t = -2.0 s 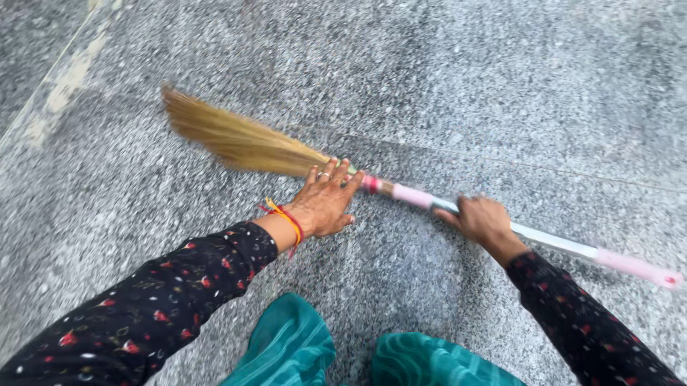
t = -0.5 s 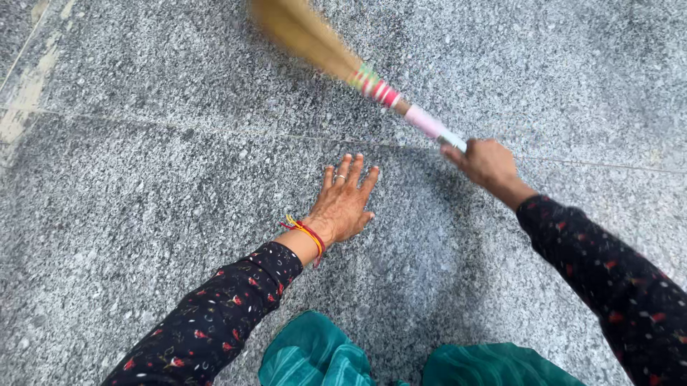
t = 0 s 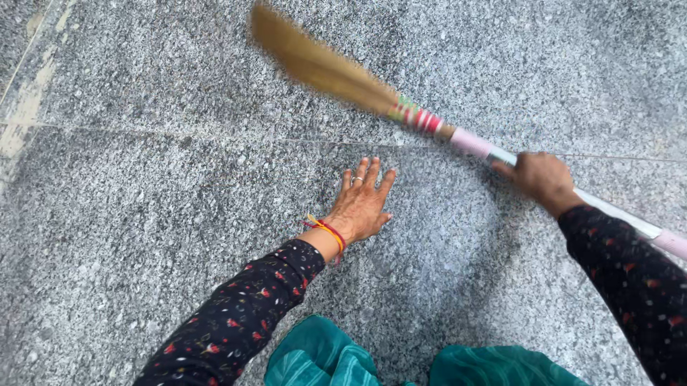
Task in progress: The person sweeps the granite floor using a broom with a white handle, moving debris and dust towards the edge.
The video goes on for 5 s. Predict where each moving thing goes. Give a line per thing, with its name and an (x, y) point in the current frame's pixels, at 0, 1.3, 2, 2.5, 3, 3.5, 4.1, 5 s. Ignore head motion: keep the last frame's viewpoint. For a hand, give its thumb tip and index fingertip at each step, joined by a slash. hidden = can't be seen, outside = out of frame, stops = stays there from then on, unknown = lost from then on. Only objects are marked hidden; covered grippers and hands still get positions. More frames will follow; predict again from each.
grass broom with white and pink handle: (470, 143) (417, 119) (426, 108) (387, 169) (375, 63) (366, 133) (270, 121) (256, 95)
left hand: (389, 215)/(391, 168) (406, 209)/(412, 160) (381, 201)/(388, 154) (375, 183)/(374, 132) (354, 171)/(352, 116) (328, 143)/(320, 95) (301, 150)/(290, 101) (283, 159)/(267, 110)
right hand: (491, 171)/(519, 178) (444, 149)/(470, 163) (439, 140)/(464, 162) (407, 188)/(431, 187) (385, 91)/(420, 111) (393, 146)/(415, 143) (307, 133)/(332, 135) (286, 111)/(315, 115)

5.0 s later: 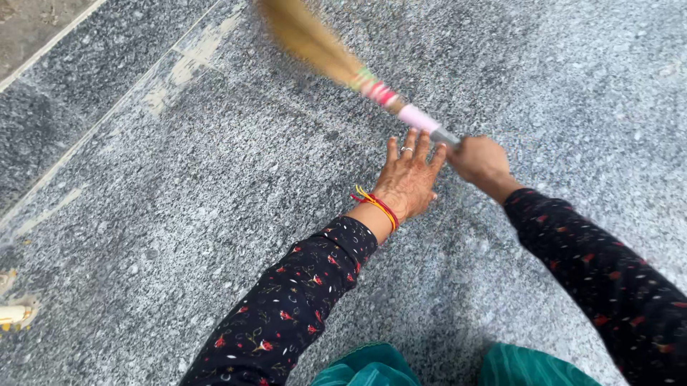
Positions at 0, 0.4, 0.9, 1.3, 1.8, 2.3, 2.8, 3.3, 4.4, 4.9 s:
grass broom with white and pink handle: (419, 119) (373, 147) (495, 97) (457, 175) (532, 112) (477, 190) (531, 124) (518, 194) (597, 182) (538, 141)
left hand: (432, 195)/(440, 143) (421, 194)/(427, 145) (440, 197)/(451, 147) (455, 201)/(466, 150) (460, 203)/(474, 154) (455, 207)/(465, 160) (454, 206)/(464, 159) (465, 208)/(476, 160) (501, 210)/(511, 164) (521, 202)/(534, 153)
right hand: (442, 146)/(464, 159) (414, 176)/(423, 166) (503, 122)/(528, 144) (482, 198)/(507, 199) (539, 140)/(552, 159) (504, 212)/(525, 214) (537, 155)/(552, 183) (549, 221)/(567, 222) (620, 215)/(641, 236) (553, 170)/(569, 191)

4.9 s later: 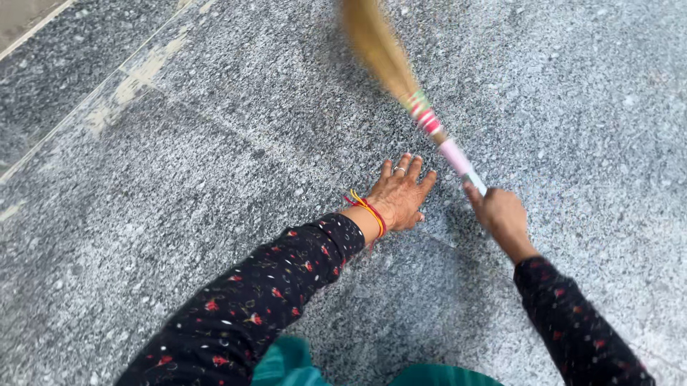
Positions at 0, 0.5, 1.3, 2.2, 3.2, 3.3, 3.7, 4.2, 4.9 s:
grass broom with white and pink handle: (455, 157) (528, 155) (415, 135) (279, 144) (424, 183) (448, 187) (523, 144) (457, 210) (481, 188)
left hand: (421, 218)/(433, 171) (419, 220)/(438, 175) (360, 206)/(367, 162) (327, 177)/(329, 138) (428, 207)/(444, 162) (438, 211)/(456, 166) (432, 218)/(450, 174) (432, 219)/(451, 174) (452, 223)/(474, 180)
right hand: (467, 185)/(487, 205) (536, 182)/(561, 206) (429, 156)/(455, 169) (316, 166)/(314, 149) (447, 205)/(472, 211) (462, 212)/(487, 223) (523, 172)/(540, 203) (474, 235)/(498, 241) (497, 217)/(520, 234)

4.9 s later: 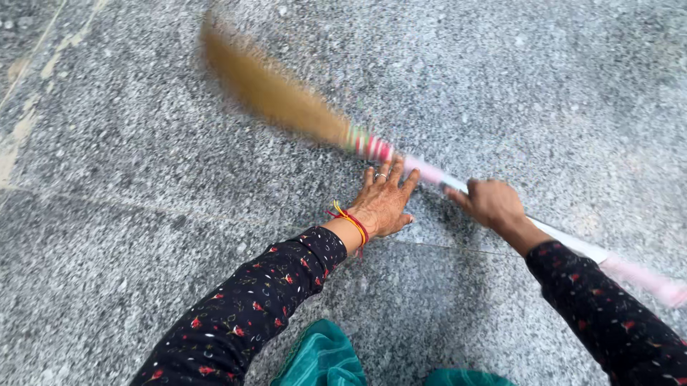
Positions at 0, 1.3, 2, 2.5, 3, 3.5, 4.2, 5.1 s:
grass broom with white and pink handle: (423, 169) (538, 167) (506, 203) (494, 131) (536, 191) (492, 157) (618, 142) (576, 122)
left hand: (411, 219)/(415, 169) (428, 216)/(432, 170) (442, 224)/(450, 173) (449, 220)/(462, 171) (445, 228)/(457, 180) (472, 224)/(489, 174) (510, 241)/(531, 191) (556, 180)/(522, 168)
right hand: (448, 193)/(473, 200) (550, 197)/(572, 219) (526, 230)/(550, 243) (501, 165)/(516, 191) (551, 221)/(570, 247) (508, 190)/(531, 212) (613, 173)/(614, 213) (552, 162)/(538, 184)

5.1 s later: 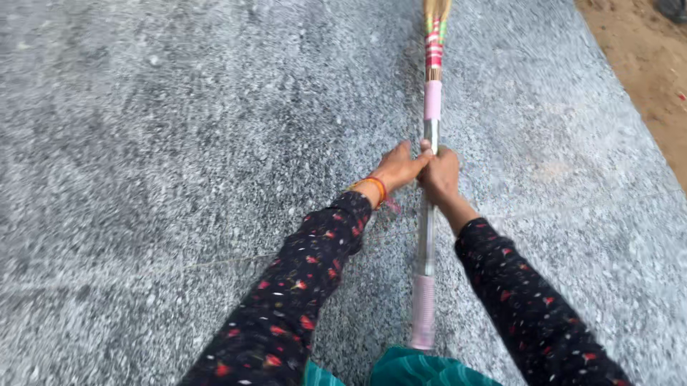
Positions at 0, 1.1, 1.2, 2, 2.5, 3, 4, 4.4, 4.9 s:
grass broom with white and pink handle: (433, 101) (467, 178) (469, 186) (379, 101) (299, 111) (340, 110) (320, 120) (231, 105) (304, 114)
left hand: (432, 155)/(408, 151) (448, 193)/(439, 183) (449, 197)/(438, 189) (370, 125)/(356, 129) (293, 129)/(284, 136) (328, 130)/(314, 136) (304, 132)/(292, 134) (228, 122)/(221, 131) (291, 128)/(279, 128)
right hand: (423, 140)/(422, 162) (483, 166)/(511, 142) (483, 166)/(511, 144) (433, 148)/(455, 122) (391, 148)/(407, 125) (354, 132)/(375, 99) (335, 109)/(345, 73) (323, 111)/(333, 80) (309, 97)/(318, 65)

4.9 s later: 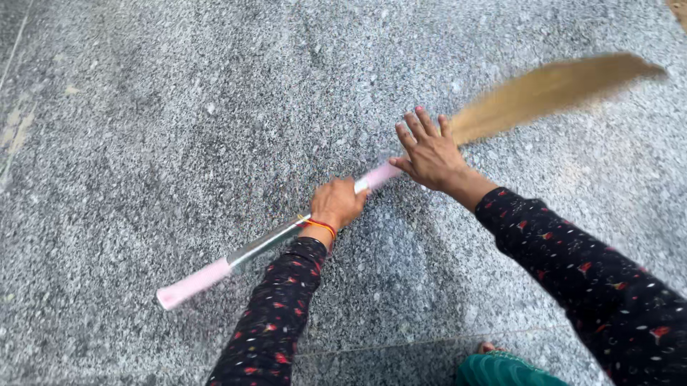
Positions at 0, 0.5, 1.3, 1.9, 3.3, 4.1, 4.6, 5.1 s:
grass broom with white and pink handle: (380, 175) (269, 152) (324, 129) (413, 140) (348, 83) (302, 69) (291, 127) (283, 97)
left hand: (367, 191)/(351, 189) (273, 172)/(261, 189) (324, 151)/(307, 160) (401, 157)/(382, 155) (348, 106)/(336, 115) (311, 93)/(293, 103) (285, 145)/(276, 148) (281, 122)/(269, 130)
right hand: (391, 161)/(401, 124) (403, 158)/(408, 123) (413, 156)/(421, 129) (454, 149)/(465, 129) (428, 139)/(437, 110) (382, 147)/(385, 117) (373, 149)/(375, 120) (349, 146)/(349, 115)

